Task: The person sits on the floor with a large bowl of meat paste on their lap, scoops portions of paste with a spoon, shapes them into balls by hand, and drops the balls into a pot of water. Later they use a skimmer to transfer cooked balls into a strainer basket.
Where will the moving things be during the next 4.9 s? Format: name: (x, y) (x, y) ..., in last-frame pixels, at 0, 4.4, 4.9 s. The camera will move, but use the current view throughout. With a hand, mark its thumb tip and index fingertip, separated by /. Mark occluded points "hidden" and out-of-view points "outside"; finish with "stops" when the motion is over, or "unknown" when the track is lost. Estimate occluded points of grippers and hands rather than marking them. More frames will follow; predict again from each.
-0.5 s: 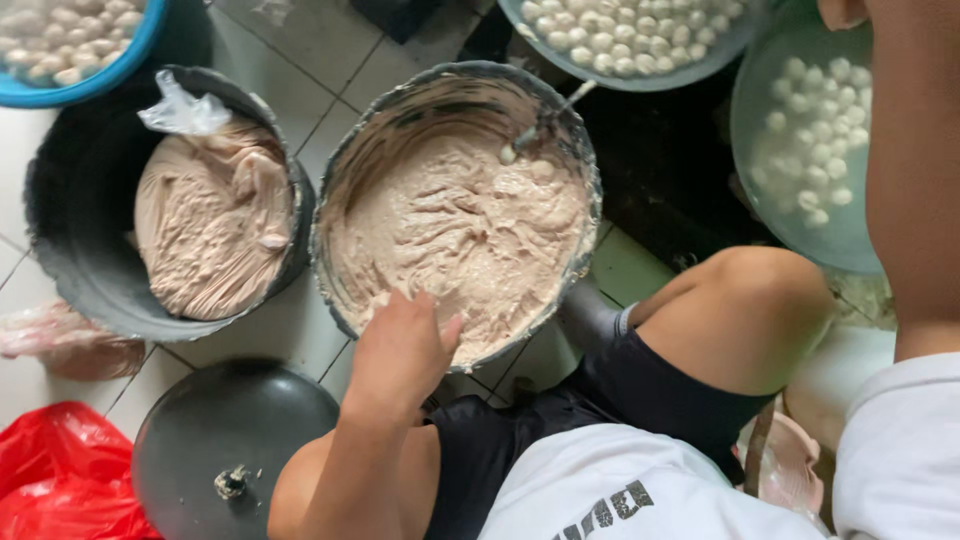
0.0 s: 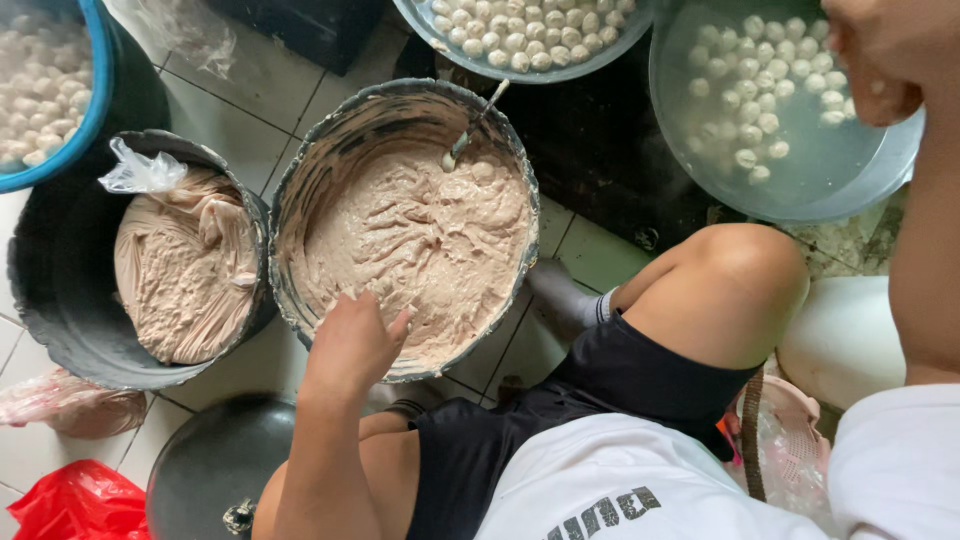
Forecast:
left hand: (408, 314)/(372, 316) (401, 278)/(395, 265) (399, 273)/(399, 272)

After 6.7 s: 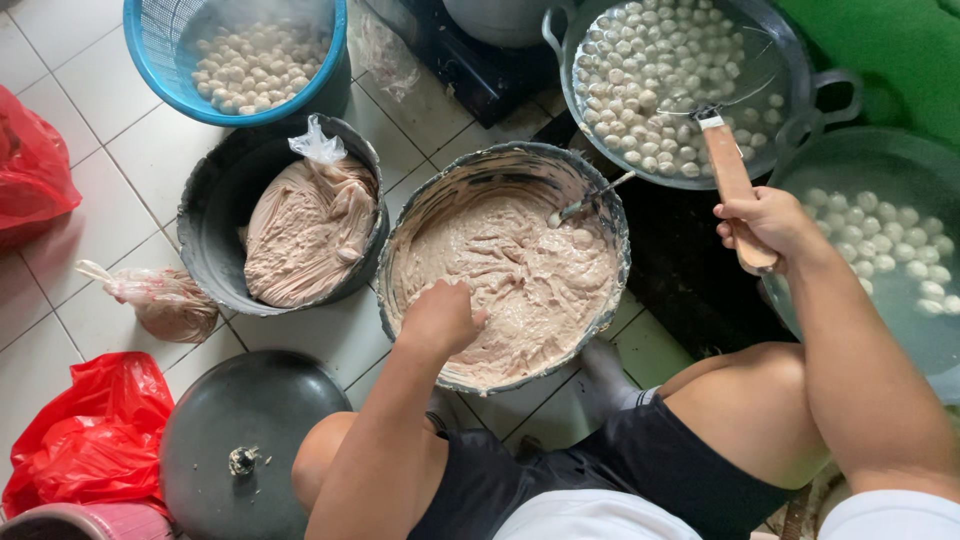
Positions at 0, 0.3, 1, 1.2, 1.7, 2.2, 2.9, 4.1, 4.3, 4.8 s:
wire skimmer with wooden handle: (717, 135) (725, 123) outside outside outside (775, 7) (794, 133) (746, 186) (723, 190) (713, 191)
left hand: (486, 316)/(460, 303) (488, 308)/(462, 294) (536, 282)/(494, 278) (525, 284)/(485, 285) (501, 286)/(476, 276) (499, 295)/(478, 280) (509, 307)/(481, 290) (499, 317)/(469, 301) stops
right hand: (718, 210)/(723, 208) (722, 204)/(727, 202) (767, 144)/(777, 125) (730, 74)/(738, 64) (611, 47)/(618, 6) (774, 167)/(798, 118) (785, 252)/(811, 212) (720, 281)/(739, 265) (705, 280)/(711, 277) (693, 279)/(701, 275)

